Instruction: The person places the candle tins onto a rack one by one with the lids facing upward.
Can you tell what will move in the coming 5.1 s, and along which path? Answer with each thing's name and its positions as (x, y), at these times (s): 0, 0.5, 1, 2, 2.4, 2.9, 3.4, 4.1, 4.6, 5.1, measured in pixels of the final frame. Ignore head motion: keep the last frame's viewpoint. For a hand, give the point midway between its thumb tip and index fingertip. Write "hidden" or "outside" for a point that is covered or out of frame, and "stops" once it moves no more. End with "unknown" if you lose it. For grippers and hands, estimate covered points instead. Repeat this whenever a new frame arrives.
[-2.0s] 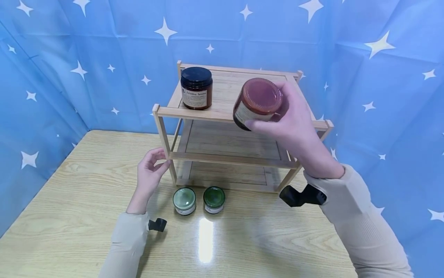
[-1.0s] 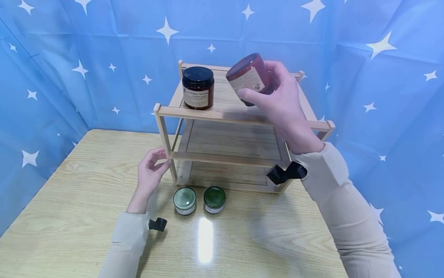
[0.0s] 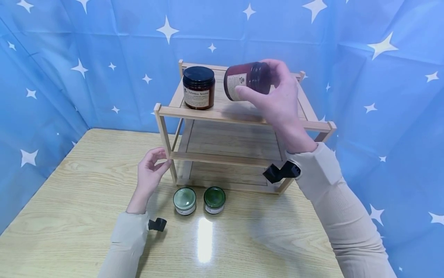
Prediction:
amber candle jar with black lid: (247, 81) (244, 81) (238, 86) (233, 90) stops
right hand: (253, 78) (250, 76) (243, 78) (239, 82) (249, 85) (256, 94) (256, 114) (249, 146) (241, 161) (236, 173)

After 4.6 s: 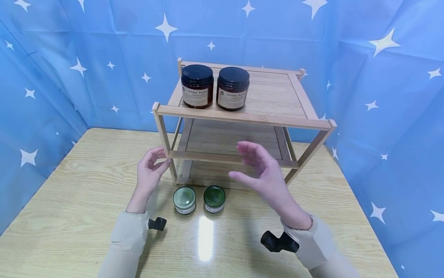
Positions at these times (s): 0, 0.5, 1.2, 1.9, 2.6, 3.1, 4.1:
right hand: (241, 161) (235, 172) (229, 183) (225, 191) (223, 198) stops

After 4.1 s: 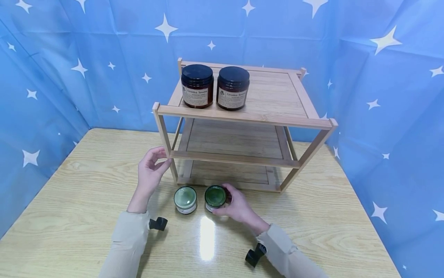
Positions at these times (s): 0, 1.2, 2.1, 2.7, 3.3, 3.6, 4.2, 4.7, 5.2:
dark green candle jar with black lid: (216, 198) (227, 194) (242, 185) (256, 175) (268, 167) (275, 161) (287, 147) (296, 125) (298, 105)
right hand: (222, 200) (231, 196) (246, 187) (260, 177) (272, 169) (279, 162) (289, 148) (297, 123) (299, 102)

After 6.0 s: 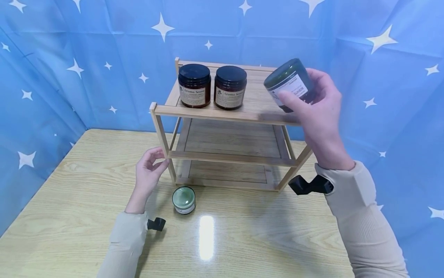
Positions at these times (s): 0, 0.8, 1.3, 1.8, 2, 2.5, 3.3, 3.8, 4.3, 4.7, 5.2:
dark green candle jar with black lid: (289, 85) (285, 82) (283, 85) (273, 86) (269, 87) (264, 89) stops
right hand: (295, 83) (296, 75) (291, 73) (276, 76) (271, 77) (265, 78) (264, 82) (277, 84) (275, 115) (264, 136) (247, 156)

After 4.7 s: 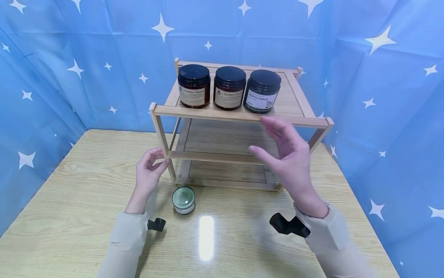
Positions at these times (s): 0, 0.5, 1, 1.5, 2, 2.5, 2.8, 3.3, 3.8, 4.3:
right hand: (263, 136) (246, 156) (226, 170) (210, 181) (199, 191) (193, 197) (192, 199) stops

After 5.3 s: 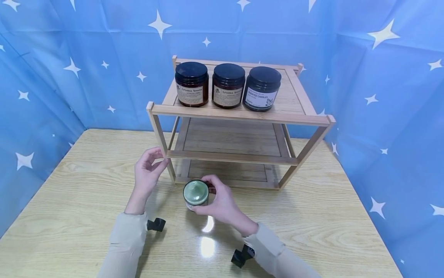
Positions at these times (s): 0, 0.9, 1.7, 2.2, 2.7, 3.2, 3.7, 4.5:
green candle jar with pale base: (196, 195) (213, 190) (236, 184) (250, 180) (264, 177) (278, 171) (288, 164) (311, 140)
right hand: (201, 196) (219, 191) (241, 184) (255, 181) (271, 177) (285, 171) (295, 162) (318, 135)

